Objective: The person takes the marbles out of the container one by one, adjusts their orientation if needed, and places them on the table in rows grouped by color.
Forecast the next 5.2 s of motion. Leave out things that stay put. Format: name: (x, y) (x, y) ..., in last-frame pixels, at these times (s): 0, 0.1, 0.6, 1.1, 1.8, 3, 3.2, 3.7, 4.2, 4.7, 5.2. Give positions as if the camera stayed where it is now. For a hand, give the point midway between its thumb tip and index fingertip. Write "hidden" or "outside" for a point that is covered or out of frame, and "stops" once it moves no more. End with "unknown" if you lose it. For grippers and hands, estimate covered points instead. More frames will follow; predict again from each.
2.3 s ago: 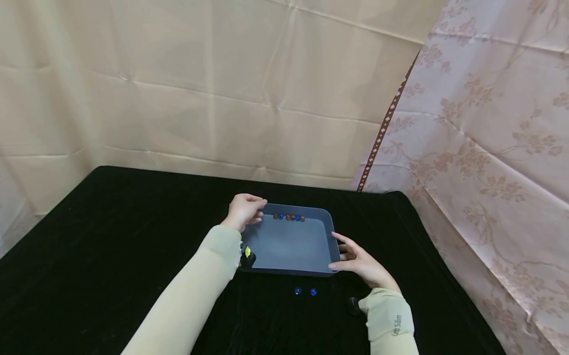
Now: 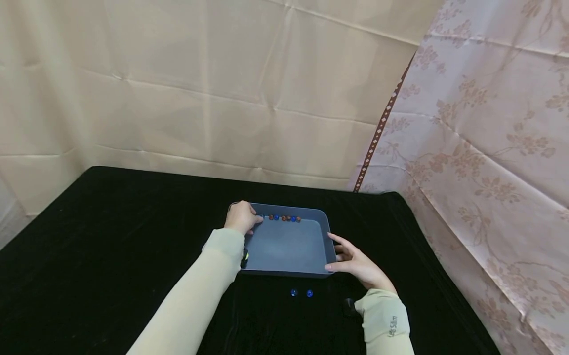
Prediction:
teal-blue glass marble: (265, 217) (266, 217) (266, 217) (266, 217) (266, 216) hidden hidden (274, 207) (275, 208) (277, 208) (279, 213)
left hand: (261, 219) (261, 219) (265, 221) (265, 222) (264, 221) (268, 222) (271, 220) (274, 211) (276, 211) (279, 212) (279, 216)

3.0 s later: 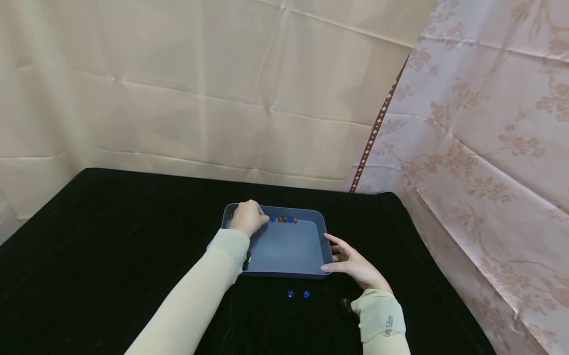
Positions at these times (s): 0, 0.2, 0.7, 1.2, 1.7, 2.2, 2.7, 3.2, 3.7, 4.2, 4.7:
teal-blue glass marble: hidden hidden (271, 208) (272, 209) (274, 209) (276, 214) (274, 218) (273, 227) (273, 237) (272, 247) (269, 253)
left hand: (265, 223) (268, 221) (271, 212) (273, 212) (275, 213) (276, 217) (275, 221) (274, 229) (273, 239) (273, 249) (270, 255)

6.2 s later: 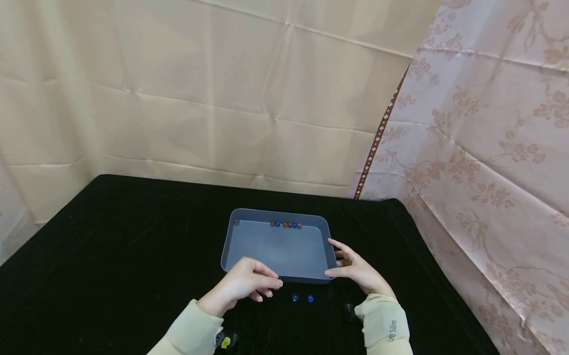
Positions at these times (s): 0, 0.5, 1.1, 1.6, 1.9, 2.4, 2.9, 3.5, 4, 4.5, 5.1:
teal-blue glass marble: (280, 279) (281, 289) (278, 294) (277, 294) stops
left hand: (281, 282) (283, 292) (281, 298) (279, 299) (277, 299) (276, 299) (276, 299) (272, 298) (270, 278) (270, 261) (272, 236)

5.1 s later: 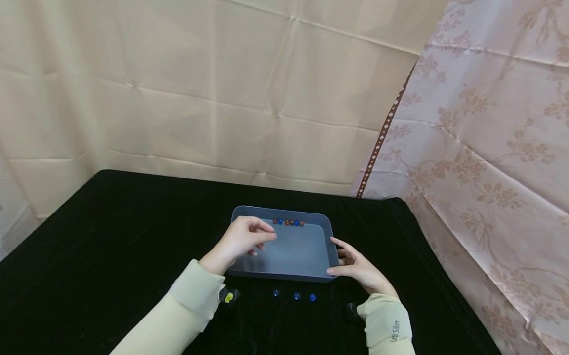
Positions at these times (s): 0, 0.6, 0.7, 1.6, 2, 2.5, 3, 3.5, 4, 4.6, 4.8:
left hand: (275, 234) (269, 211) (268, 209) (270, 205) (270, 206) (271, 211) (274, 214) (276, 216) (279, 217) (278, 223) (279, 223)

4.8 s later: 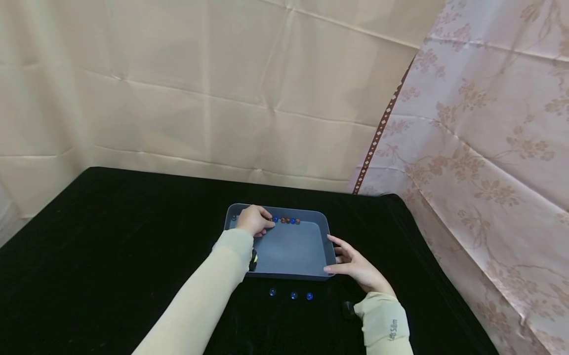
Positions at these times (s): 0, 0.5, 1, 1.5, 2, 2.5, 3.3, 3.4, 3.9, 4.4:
amber glass marble: (270, 219) (271, 220) (271, 219) (271, 216) (273, 213) (276, 209) (287, 206) (289, 207) (298, 215) (308, 221)
left hand: (274, 221) (274, 221) (274, 223) (274, 220) (276, 215) (279, 212) (289, 208) (291, 209) (300, 218) (310, 224)

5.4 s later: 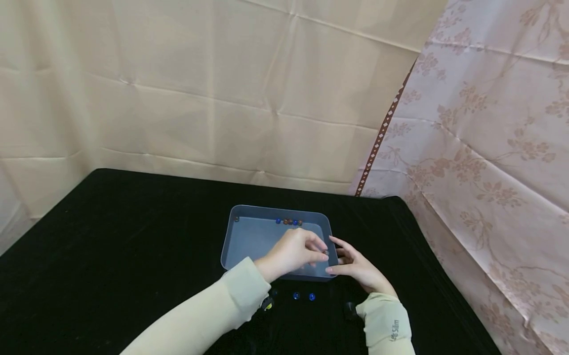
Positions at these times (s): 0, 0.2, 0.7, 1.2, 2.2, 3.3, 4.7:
amber glass marble: (326, 252) (329, 261) (330, 279) (324, 295) (315, 310) stops
left hand: (328, 254) (331, 262) (333, 281) (325, 298) (317, 314) (315, 315) (317, 284)

